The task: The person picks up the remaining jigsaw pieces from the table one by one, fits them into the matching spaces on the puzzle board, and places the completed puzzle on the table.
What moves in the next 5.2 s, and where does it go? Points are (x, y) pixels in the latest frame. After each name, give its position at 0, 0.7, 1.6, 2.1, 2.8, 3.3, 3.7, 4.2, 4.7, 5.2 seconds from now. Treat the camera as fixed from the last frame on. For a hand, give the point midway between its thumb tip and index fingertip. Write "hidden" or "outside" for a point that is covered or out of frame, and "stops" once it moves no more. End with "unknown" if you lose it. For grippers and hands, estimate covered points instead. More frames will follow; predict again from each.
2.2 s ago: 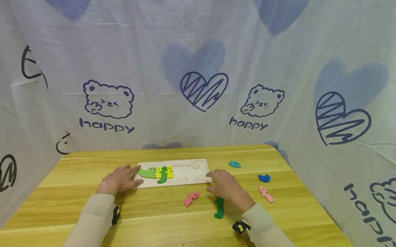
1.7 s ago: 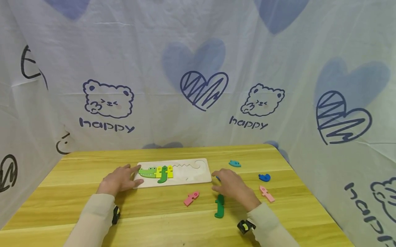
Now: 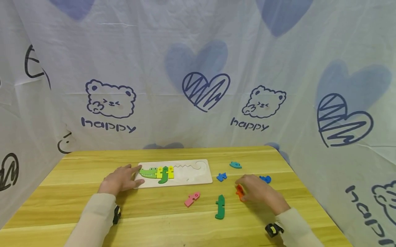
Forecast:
orange jigsaw piece: (240, 193) (239, 193) (236, 191) (233, 190) (221, 186) (214, 184) (209, 182) (203, 182) (194, 178) (186, 173)
right hand: (235, 189) (233, 191) (230, 190) (228, 188) (215, 183) (209, 180) (204, 179) (198, 179) (190, 175) (183, 170)

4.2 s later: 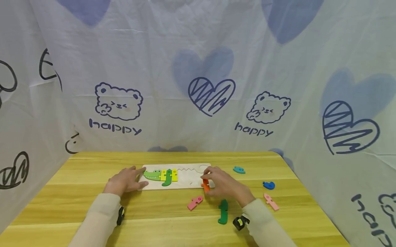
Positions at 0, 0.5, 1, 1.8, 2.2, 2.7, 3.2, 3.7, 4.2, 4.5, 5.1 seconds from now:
orange jigsaw piece: (206, 185) (197, 181) (190, 176) (184, 175) (181, 175) stops
right hand: (201, 182) (193, 178) (187, 173) (181, 172) (178, 172) stops

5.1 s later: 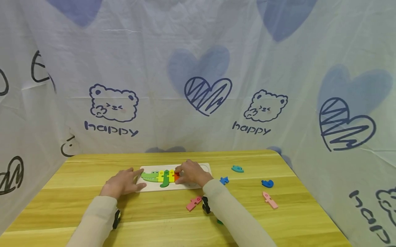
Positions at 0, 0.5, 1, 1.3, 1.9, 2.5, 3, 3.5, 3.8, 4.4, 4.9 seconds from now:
right hand: (174, 175) (175, 174) (174, 174) (174, 174) (177, 175) (193, 171) (208, 172) (225, 176) (234, 179) (254, 188) (261, 197)

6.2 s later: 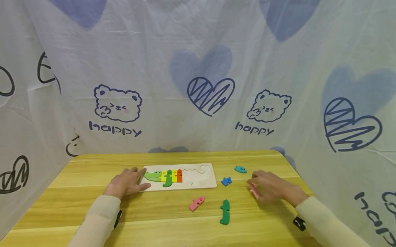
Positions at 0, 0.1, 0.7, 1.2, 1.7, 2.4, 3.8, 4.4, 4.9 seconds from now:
light pink jigsaw piece: (255, 192) (252, 191) (239, 186) (227, 184) (216, 181) (205, 180) (189, 175) (185, 175) (185, 176)
right hand: (247, 186) (244, 185) (233, 180) (222, 179) (212, 178) (202, 178) (188, 174) (185, 175) (184, 176)

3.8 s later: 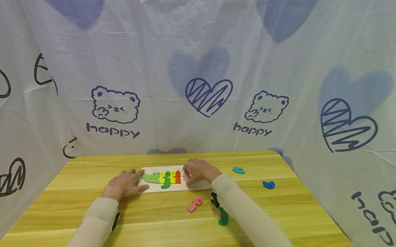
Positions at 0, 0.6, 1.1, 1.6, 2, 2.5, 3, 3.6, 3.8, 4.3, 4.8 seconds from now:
right hand: (187, 175) (183, 176) (182, 177) (182, 177) (182, 176) (187, 175) (188, 179) (194, 185) (196, 188) (198, 198) (194, 203)

